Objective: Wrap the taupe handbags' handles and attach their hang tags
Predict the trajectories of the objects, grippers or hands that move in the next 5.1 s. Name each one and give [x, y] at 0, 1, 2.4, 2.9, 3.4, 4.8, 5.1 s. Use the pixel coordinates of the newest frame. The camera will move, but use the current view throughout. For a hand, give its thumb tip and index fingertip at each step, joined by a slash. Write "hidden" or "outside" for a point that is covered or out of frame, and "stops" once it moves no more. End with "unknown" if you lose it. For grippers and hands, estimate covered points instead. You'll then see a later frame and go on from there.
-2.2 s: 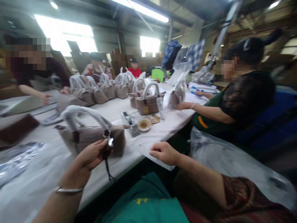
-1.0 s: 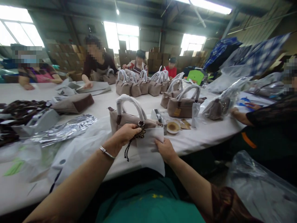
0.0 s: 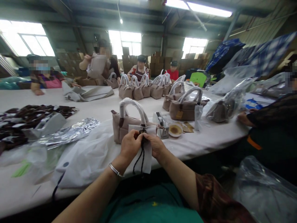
white wrapping sheet: [142, 151] [148, 151] [144, 145] [144, 141] stops
left hand: [143, 134]/[141, 135] [146, 134]/[148, 138] [145, 130]/[145, 133] [146, 129]/[146, 132] [145, 130]/[145, 134] [143, 132]/[142, 136] [143, 132]/[143, 135]
right hand: [143, 134]/[143, 132] [146, 141]/[144, 137] [160, 132]/[159, 126] [166, 125]/[165, 127] [166, 137]/[166, 139] [146, 129]/[148, 133] [140, 131]/[141, 134]

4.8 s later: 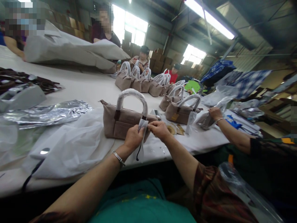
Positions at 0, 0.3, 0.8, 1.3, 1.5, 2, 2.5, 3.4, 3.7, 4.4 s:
left hand: [143, 128]/[142, 132] [143, 128]/[143, 131] [144, 128]/[141, 126] [143, 127]/[138, 121] [143, 128]/[137, 119] [142, 129]/[141, 123] stops
right hand: [148, 125]/[149, 129] [143, 126]/[143, 130] [147, 126]/[145, 125] [141, 123]/[139, 121] [142, 124]/[141, 117] [142, 124]/[141, 117] [145, 125]/[144, 119] [143, 125]/[146, 130] [144, 124]/[146, 129] [145, 131]/[141, 137]

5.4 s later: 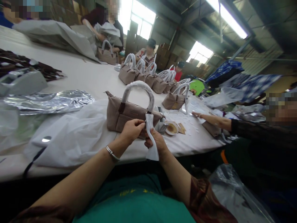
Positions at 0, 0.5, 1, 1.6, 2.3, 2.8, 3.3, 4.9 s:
white wrapping sheet: [151, 137] [150, 137] [149, 138] [149, 140] [148, 140] [148, 140] [148, 141] [144, 137]
left hand: [145, 124]/[145, 124] [150, 124]/[148, 124] [150, 125]/[148, 127] [143, 123]/[142, 123] [142, 123]/[142, 125] [146, 123]/[145, 124] [143, 121]/[142, 126] [147, 144]/[145, 145]
right hand: [151, 127]/[147, 132] [151, 128]/[147, 133] [148, 118]/[147, 122] [147, 118]/[146, 122] [147, 118]/[147, 122] [147, 118]/[147, 122] [147, 119]/[147, 123] [149, 131]/[149, 128]

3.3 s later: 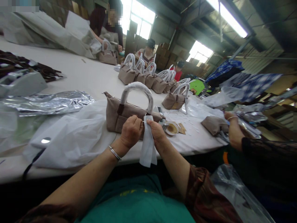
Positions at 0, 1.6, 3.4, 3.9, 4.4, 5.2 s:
white wrapping sheet: [148, 141] [141, 136] [136, 136] hidden hidden [143, 130]
left hand: [143, 122]/[141, 126] [147, 145]/[145, 145] [145, 146]/[142, 148] unknown
right hand: [146, 119]/[147, 124] [149, 131]/[149, 129] [167, 118]/[166, 123] [165, 130]/[161, 133] [163, 135]/[161, 138] [140, 145]/[141, 150]

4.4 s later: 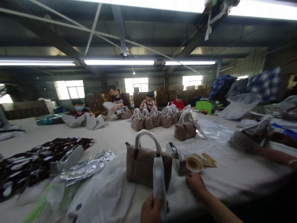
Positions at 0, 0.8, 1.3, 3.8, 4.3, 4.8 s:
white wrapping sheet: hidden [159, 178] [159, 177] [169, 171] stops
brown paper hang tag: hidden hidden hidden [209, 157] [210, 156] [199, 135]
right hand: [185, 175]/[185, 180] [157, 194]/[161, 201] [157, 190]/[164, 200] [209, 155]/[209, 157] [206, 145]/[207, 148] [197, 135]/[198, 136]

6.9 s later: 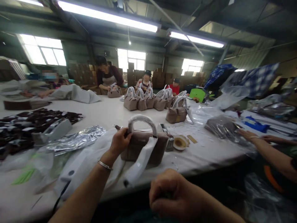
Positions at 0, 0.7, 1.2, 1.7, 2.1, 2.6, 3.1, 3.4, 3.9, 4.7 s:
taupe handbag with wrapped handles: [144, 147] [143, 154] [142, 153] stops
white wrapping sheet: [141, 161] [159, 166] stops
brown paper hang tag: hidden hidden hidden [136, 157] [135, 162] [138, 160] [138, 152] [139, 156] [140, 153] [140, 153]
left hand: [131, 133]/[130, 131] [129, 139]/[135, 136] [129, 139]/[131, 140] [132, 149]/[131, 151] [136, 154]/[136, 155] [137, 150]/[138, 152] [134, 147]/[134, 151] [136, 145]/[138, 147] [137, 145]/[139, 146] [139, 146]/[138, 149]
right hand: [151, 203]/[153, 207] [147, 140]/[145, 141] [139, 138]/[138, 139] [140, 145]/[137, 145] [140, 147]/[138, 147] [139, 148]/[138, 149] [140, 140]/[138, 144] [143, 141]/[141, 145] [141, 142]/[140, 145] [140, 143]/[140, 145]

